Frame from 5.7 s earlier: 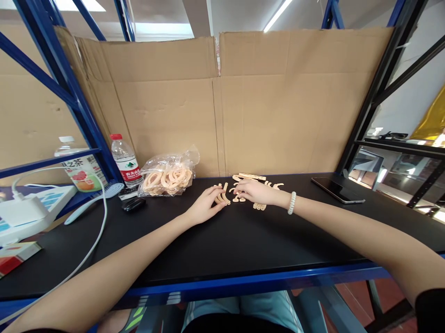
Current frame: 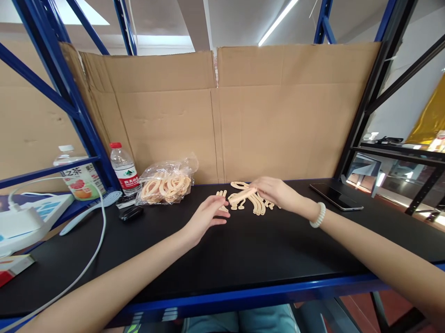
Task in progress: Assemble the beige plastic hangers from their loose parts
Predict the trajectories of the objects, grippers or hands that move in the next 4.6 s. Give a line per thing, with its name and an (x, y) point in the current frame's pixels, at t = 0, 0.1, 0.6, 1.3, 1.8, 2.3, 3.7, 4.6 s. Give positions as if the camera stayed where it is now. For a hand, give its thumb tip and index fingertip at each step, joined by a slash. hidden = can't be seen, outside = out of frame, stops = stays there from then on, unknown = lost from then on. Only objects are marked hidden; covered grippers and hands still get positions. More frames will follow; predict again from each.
beige folding plastic hanger: (243, 195) (240, 212) (227, 217) (224, 213) (238, 228) (225, 227) (230, 228) (222, 223)
small beige hanger clip: hidden hidden hidden hidden hidden hidden (266, 247) (254, 237)
left hand: (230, 203)/(231, 205) (235, 207)/(238, 212) (233, 212)/(229, 211) (220, 205)/(216, 207) (231, 222)/(236, 202) (251, 241)/(247, 238) (253, 253)/(246, 257) (247, 238)/(243, 246)
right hand: (257, 191)/(249, 189) (257, 205)/(245, 201) (254, 224)/(250, 215) (276, 187)/(279, 176) (257, 233)/(266, 234) (251, 238)/(261, 241) (266, 253)/(273, 255) (252, 245)/(256, 243)

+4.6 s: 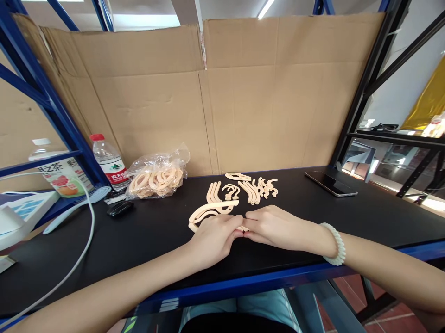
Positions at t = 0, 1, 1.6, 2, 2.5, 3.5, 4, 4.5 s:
beige folding plastic hanger: (213, 215) (213, 214) (215, 207) (232, 196) (218, 201) (201, 196) (206, 201) (222, 209)
small beige hanger clip: (245, 228) (267, 177) (272, 182) stops
curved beige hanger arm: hidden hidden hidden hidden (245, 211) (245, 190) (241, 189) hidden
left hand: (239, 228)/(235, 236) (240, 233)/(232, 238) (246, 234)/(240, 233) (224, 202)/(222, 186) (228, 203)/(222, 203) (209, 188)/(214, 200) (212, 192)/(216, 203) (238, 220)/(230, 211)
right hand: (244, 235)/(248, 233) (267, 177)/(263, 178) (239, 237)/(232, 231) (253, 200)/(246, 208) (245, 214)/(243, 211) (253, 197)/(252, 202) (245, 202)/(241, 207) (239, 197)/(234, 199)

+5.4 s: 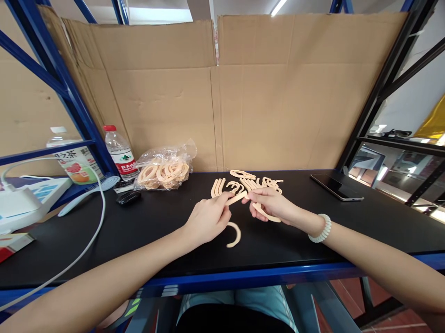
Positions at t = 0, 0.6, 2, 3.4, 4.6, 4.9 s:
beige folding plastic hanger: (233, 203) (236, 212) (227, 212) (227, 213) (217, 190) (221, 187)
beige hanger hook: (235, 234) (233, 237) (238, 227) (243, 224) (232, 184) (235, 186)
left hand: (227, 208)/(234, 200) (227, 216)/(230, 215) (230, 189)/(226, 199) (242, 226)/(235, 230) (223, 206)/(228, 195) (222, 204)/(228, 197)
right hand: (246, 194)/(245, 203) (242, 210)/(244, 221) (243, 235)/(225, 219) (240, 234)/(246, 228) (236, 185)/(238, 187) (244, 185)/(245, 181)

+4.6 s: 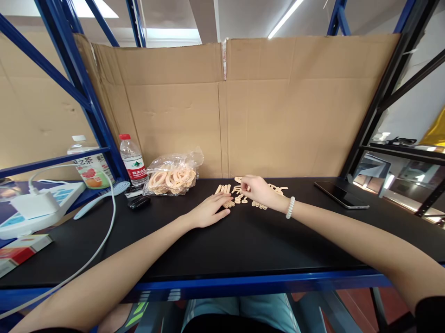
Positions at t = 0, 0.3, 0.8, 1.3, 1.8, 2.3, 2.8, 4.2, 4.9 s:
beige folding plastic hanger: (240, 179) (240, 179) (240, 179) (240, 179) (240, 179) (240, 179) (240, 179) (248, 179) (248, 166)
left hand: (230, 212)/(235, 202) (229, 210)/(234, 203) (233, 210)/(235, 197) (234, 210)/(234, 198) (233, 210)/(234, 198) (224, 200)/(224, 185) (245, 236)/(247, 213) (248, 243)/(258, 245) (247, 241)/(257, 241)
right hand: (242, 191)/(244, 193) (250, 192)/(251, 188) (255, 200)/(250, 188) (272, 196)/(264, 189) (269, 192)/(267, 191) (277, 182)/(276, 185) (285, 179)/(281, 183) (255, 179)/(254, 177) (251, 169)/(255, 173)

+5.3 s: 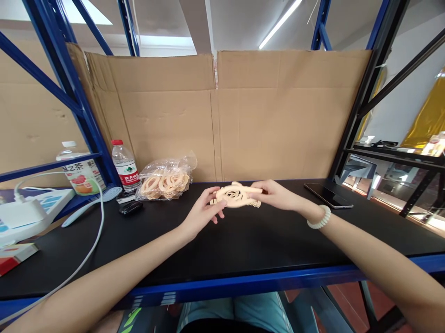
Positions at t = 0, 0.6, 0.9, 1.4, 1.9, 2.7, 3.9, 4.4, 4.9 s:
beige folding plastic hanger: (236, 195) (235, 209) (236, 207) (228, 198) (230, 200) (223, 203) (217, 215) stops
small beige hanger clip: hidden hidden hidden hidden hidden hidden (249, 225) (245, 230) (249, 205)
left hand: (228, 204)/(224, 193) (229, 203)/(227, 209) (232, 203)/(229, 210) (224, 199)/(224, 204) (216, 199)/(216, 201) (217, 198)/(208, 181) (239, 229)/(237, 228) (235, 232)/(231, 237) (239, 236)/(232, 241)
right hand: (249, 194)/(256, 201) (247, 206)/(250, 211) (254, 192)/(253, 194) (245, 205)/(244, 208) (263, 186)/(267, 184) (252, 215)/(258, 217) (243, 227)/(250, 228) (243, 236)/(245, 231) (251, 210)/(247, 215)

